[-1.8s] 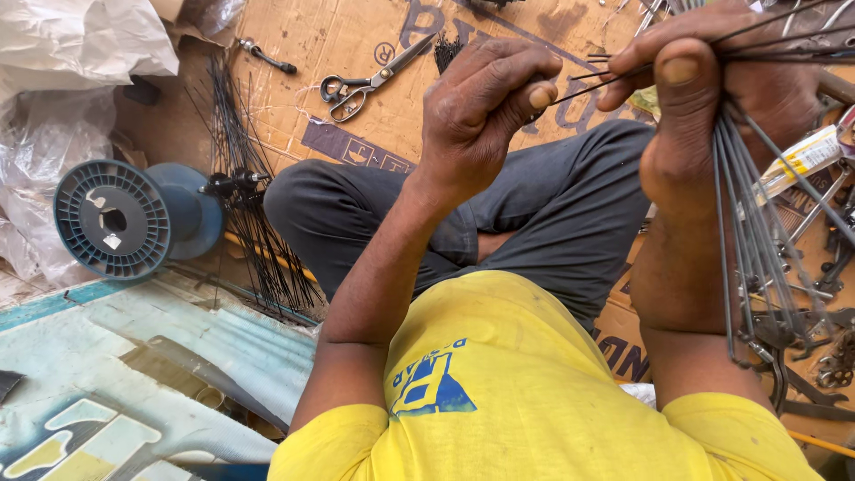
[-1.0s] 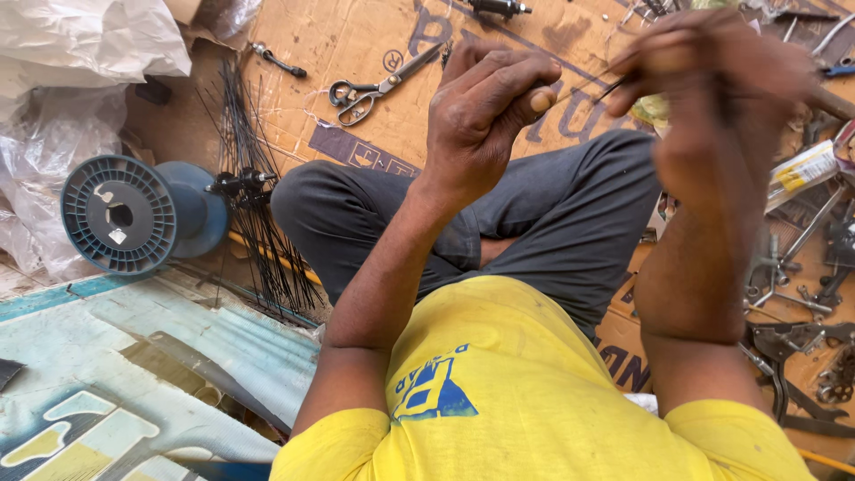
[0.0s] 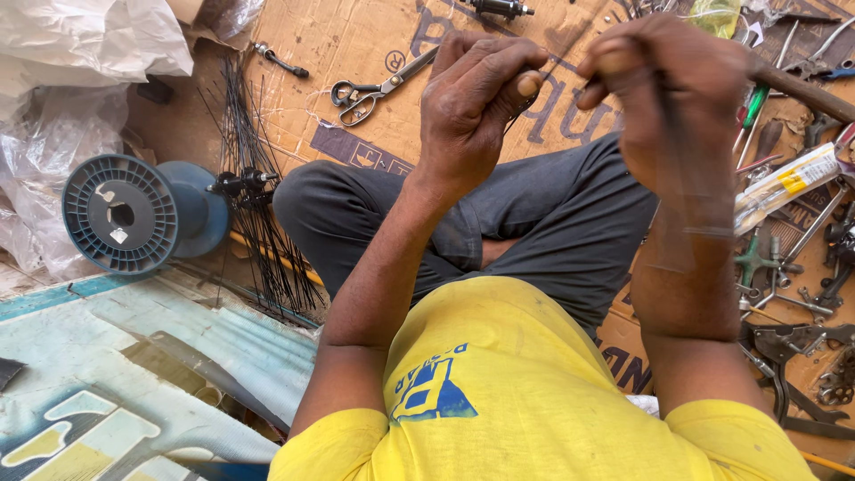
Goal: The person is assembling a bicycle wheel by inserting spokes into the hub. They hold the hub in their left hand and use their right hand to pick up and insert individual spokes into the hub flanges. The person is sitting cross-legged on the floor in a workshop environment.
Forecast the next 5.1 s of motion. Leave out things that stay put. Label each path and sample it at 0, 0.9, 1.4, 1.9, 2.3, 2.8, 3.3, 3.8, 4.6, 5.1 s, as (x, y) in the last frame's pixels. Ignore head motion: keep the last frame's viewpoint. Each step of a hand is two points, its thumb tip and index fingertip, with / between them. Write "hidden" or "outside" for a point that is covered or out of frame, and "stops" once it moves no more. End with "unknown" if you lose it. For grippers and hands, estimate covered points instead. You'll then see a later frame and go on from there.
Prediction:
black bicycle wheel hub: (505, 96) (506, 91) (503, 72) (494, 61) (492, 61) (499, 63) (505, 60) (495, 60) (463, 34) (476, 49)
bunch of black spokes: (675, 114) (677, 86) (668, 79) (639, 74) (636, 47) (704, 44) (687, 36) (688, 65) (626, 102) (687, 54)
left hand: (542, 82)/(540, 52) (529, 77)/(529, 47) (525, 51)/(521, 20) (516, 43)/(513, 11) (516, 46)/(514, 12) (527, 44)/(524, 13) (529, 47)/(528, 14) (511, 40)/(516, 11) (511, 23)/(496, 5) (528, 36)/(515, 13)
right hand: (610, 49)/(596, 55) (632, 47)/(607, 31) (612, 46)/(589, 36) (572, 49)/(561, 35) (567, 3)/outside outside (642, 2)/(609, 2) (644, 7)/(620, 3) (616, 104)/(608, 110) (679, 57)/(656, 60)

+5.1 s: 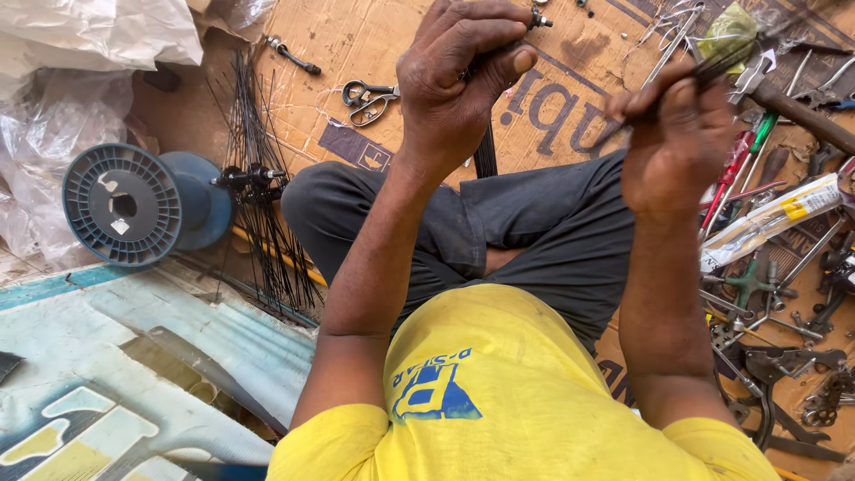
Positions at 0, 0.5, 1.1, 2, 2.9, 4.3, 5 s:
black bicycle wheel hub: (484, 64) (487, 75) (493, 84) (500, 98) (503, 95) (509, 103) (505, 95)
bunch of black spokes: (681, 83) (688, 78) (695, 78) (701, 45) (681, 36) (648, 36) (682, 34)
left hand: (534, 56)/(523, 33) (532, 66)/(524, 41) (543, 77)/(534, 54) (537, 84)/(534, 61) (533, 80)/(534, 54) (536, 84)/(537, 60) (526, 76)/(527, 49)
right hand: (673, 85)/(652, 86) (670, 80)/(653, 58) (655, 65)/(634, 53) (683, 44)/(663, 34) (639, 39)/(620, 42) (628, 24)/(613, 31) (676, 24)/(644, 14)

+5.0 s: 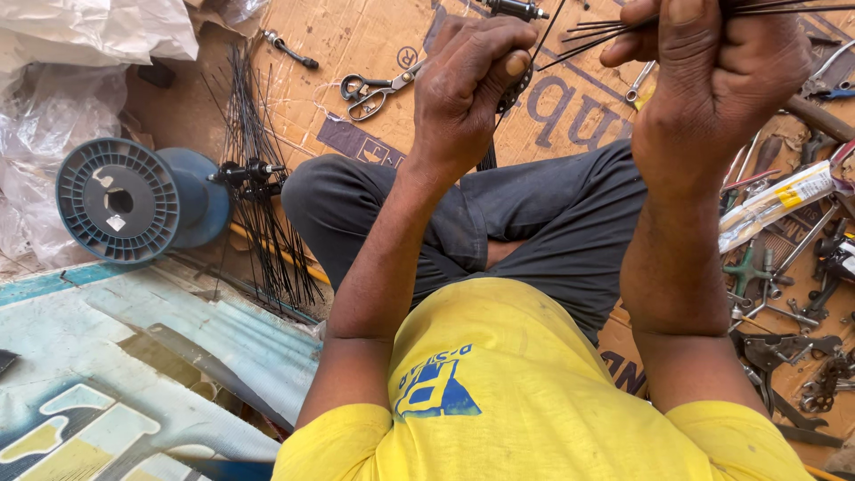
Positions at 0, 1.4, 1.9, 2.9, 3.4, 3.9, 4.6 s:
black bicycle wheel hub: (508, 83) (511, 81) (513, 82) (503, 47) (477, 18) (486, 52) (483, 71)
bunch of black spokes: (688, 16) (628, 18) (588, 16) (558, 72) hidden hidden hidden
left hand: (529, 62)/(530, 35) (528, 67)/(534, 39) (529, 74)/(534, 48) (519, 30)/(518, 1) (517, 7)/outside (508, 15)/outside (472, 22)/(487, 2)
right hand: (682, 5)/outside (657, 6)/outside outside/(591, 7) (547, 58)/(541, 71) (477, 95)/(484, 68) (474, 124)/(501, 12) (494, 115)/(486, 58)

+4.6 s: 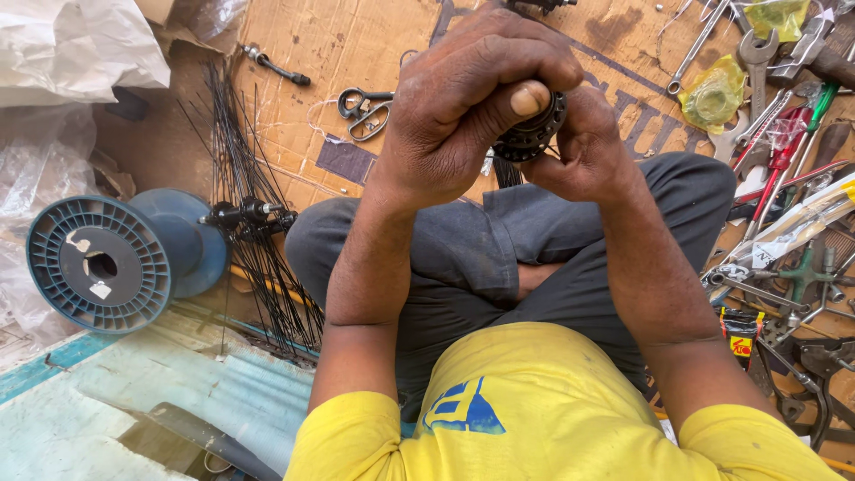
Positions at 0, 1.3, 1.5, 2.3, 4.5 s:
black bicycle wheel hub: (526, 123) (509, 103) (506, 102) (480, 108) hidden
left hand: (539, 94)/(556, 66) (529, 67)/(527, 38) (526, 68)/(525, 43) (478, 60)/(493, 32) (506, 17)/(484, 18)
right hand: (525, 152)/(518, 92) (501, 136)/(506, 40) (497, 136)/(496, 51) (506, 149)/(491, 111) outside/(446, 16)

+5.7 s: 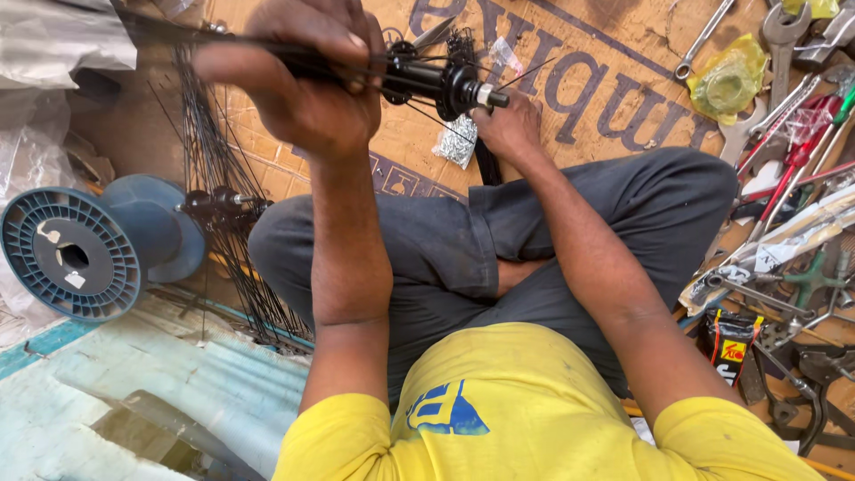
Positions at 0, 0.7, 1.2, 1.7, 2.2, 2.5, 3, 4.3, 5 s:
black bicycle wheel hub: (430, 83) (431, 121) (445, 148) (448, 178) (445, 171) (448, 162) (457, 129) (462, 111) (475, 86)
bunch of black spokes: (486, 134) (598, 81) (670, 65) (630, 182) (594, 169) (558, 150) (606, 137) (609, 116) (661, 170)
left hand: (213, 87)/(350, 59) (241, 39)/(323, 39) (281, 35)/(371, 62) (283, 69)/(385, 102) (285, 58)/(384, 87) (310, 18)/(373, 53) outside/(382, 16) outside/(379, 3) outside/(358, 19)
right hand: (480, 110)/(487, 108) (591, 60)/(583, 60) (658, 52)/(660, 61) (635, 249)/(636, 190) (549, 202)/(555, 162) (522, 139)/(513, 129) (544, 176)/(535, 150) (572, 120)/(567, 111) (603, 196)/(588, 150)

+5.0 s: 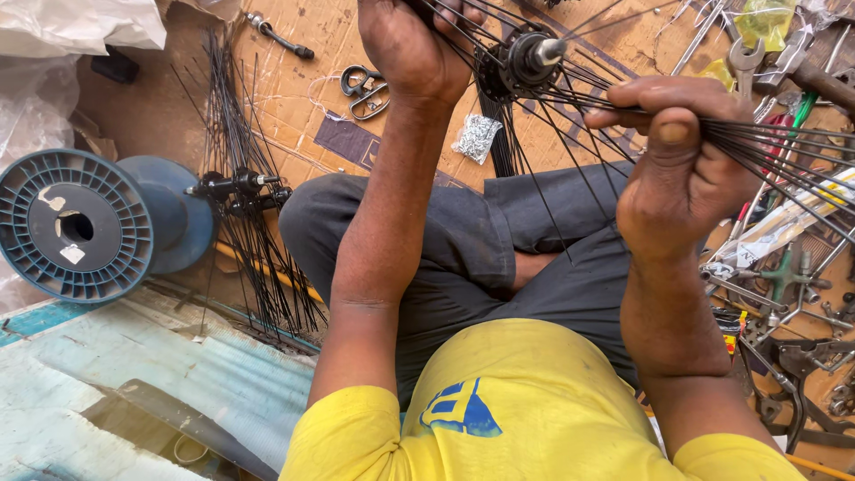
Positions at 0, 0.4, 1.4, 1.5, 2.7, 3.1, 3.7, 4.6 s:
black bicycle wheel hub: (518, 64) (535, 91) (569, 118) (577, 122) (560, 84) (555, 74) (548, 67) (539, 86)
bunch of black spokes: (701, 130) (686, 144) (798, 196) (850, 178) hidden (681, 164) (627, 143) (733, 153)
left hand: outside outside/(427, 5) (359, 2)/(456, 30) (367, 10)/(460, 31) (367, 19)/(447, 20) (331, 44)/(439, 33) (333, 44)/(436, 33) (347, 14)/(448, 23)
right hand: (671, 125)/(650, 94) (649, 140)/(639, 115) (695, 208)/(720, 179) (798, 218)/(787, 184) (784, 230)/(755, 189) (647, 172)/(625, 139) (576, 123)/(575, 115) (763, 180)/(730, 133)

